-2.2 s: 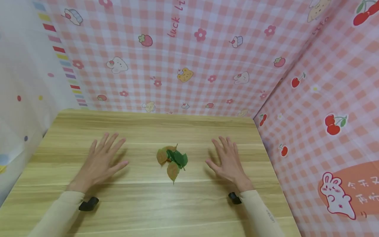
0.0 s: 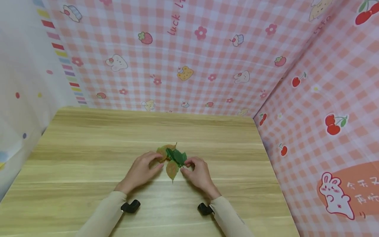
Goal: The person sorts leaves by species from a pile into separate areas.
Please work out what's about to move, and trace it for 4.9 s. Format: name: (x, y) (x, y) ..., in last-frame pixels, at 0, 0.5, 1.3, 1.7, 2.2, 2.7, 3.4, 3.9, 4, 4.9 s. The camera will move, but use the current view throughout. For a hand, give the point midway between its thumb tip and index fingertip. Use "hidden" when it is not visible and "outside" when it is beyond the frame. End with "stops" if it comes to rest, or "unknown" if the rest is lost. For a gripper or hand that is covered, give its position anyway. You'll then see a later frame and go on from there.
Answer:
orange-red leaf: (162, 153) (161, 153) (162, 152) (161, 154) (155, 152) (146, 147) (125, 140) (109, 137) (107, 137) (89, 134)
left hand: (164, 159) (164, 159) (163, 159) (158, 157) (152, 155) (144, 150) (124, 146) (110, 142) (108, 142) (91, 140)

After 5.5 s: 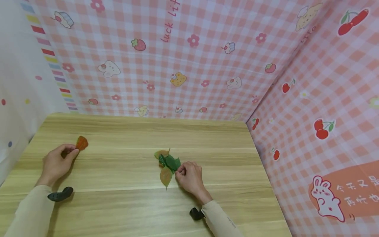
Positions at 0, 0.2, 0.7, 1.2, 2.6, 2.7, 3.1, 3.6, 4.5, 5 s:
green leaf: (171, 163) (171, 163) (171, 162) (171, 162) (183, 152) (185, 151) (195, 147) (207, 144) (201, 139) (200, 139)
right hand: (177, 170) (177, 170) (177, 170) (179, 170) (188, 161) (189, 160) (197, 155) (207, 151) (203, 144) (201, 145)

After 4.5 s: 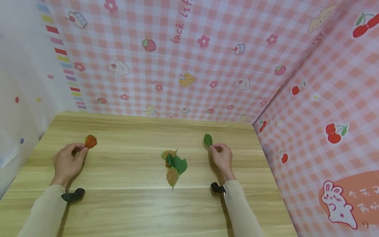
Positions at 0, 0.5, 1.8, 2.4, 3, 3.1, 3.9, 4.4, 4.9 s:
left hand: (89, 146) (89, 146) (89, 146) (89, 146) (90, 146) (90, 146) (86, 142) (84, 146) (118, 154)
right hand: (209, 146) (208, 146) (206, 148) (206, 148) (206, 147) (207, 147) (210, 144) (211, 145) (199, 153)

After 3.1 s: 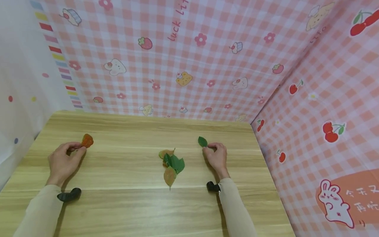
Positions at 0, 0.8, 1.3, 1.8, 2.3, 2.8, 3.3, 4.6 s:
left hand: (87, 145) (83, 142) (79, 145) (114, 154) (138, 160) (159, 163) (167, 161) (167, 164)
right hand: (204, 146) (208, 143) (209, 145) (196, 152) (185, 162) (178, 163) (173, 159) (172, 158)

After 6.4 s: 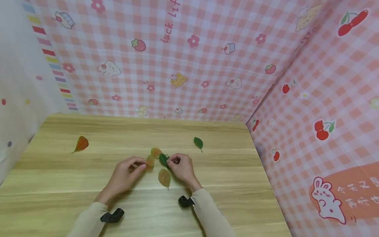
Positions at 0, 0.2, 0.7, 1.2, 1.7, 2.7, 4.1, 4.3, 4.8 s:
orange-red leaf: (150, 162) (147, 159) (139, 154) (135, 155) (130, 148) (105, 141) (96, 145) (96, 144) (98, 143)
left hand: (147, 163) (145, 161) (140, 158) (135, 158) (130, 152) (106, 148) (95, 149) (96, 147) (97, 146)

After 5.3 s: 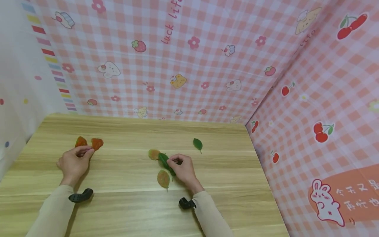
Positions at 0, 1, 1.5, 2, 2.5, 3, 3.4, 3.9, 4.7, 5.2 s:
dark green leaf: (163, 159) (182, 146) (194, 143) (207, 142) (211, 143) (210, 145) (209, 145) (207, 144) stops
right hand: (168, 159) (184, 149) (195, 146) (207, 145) stops

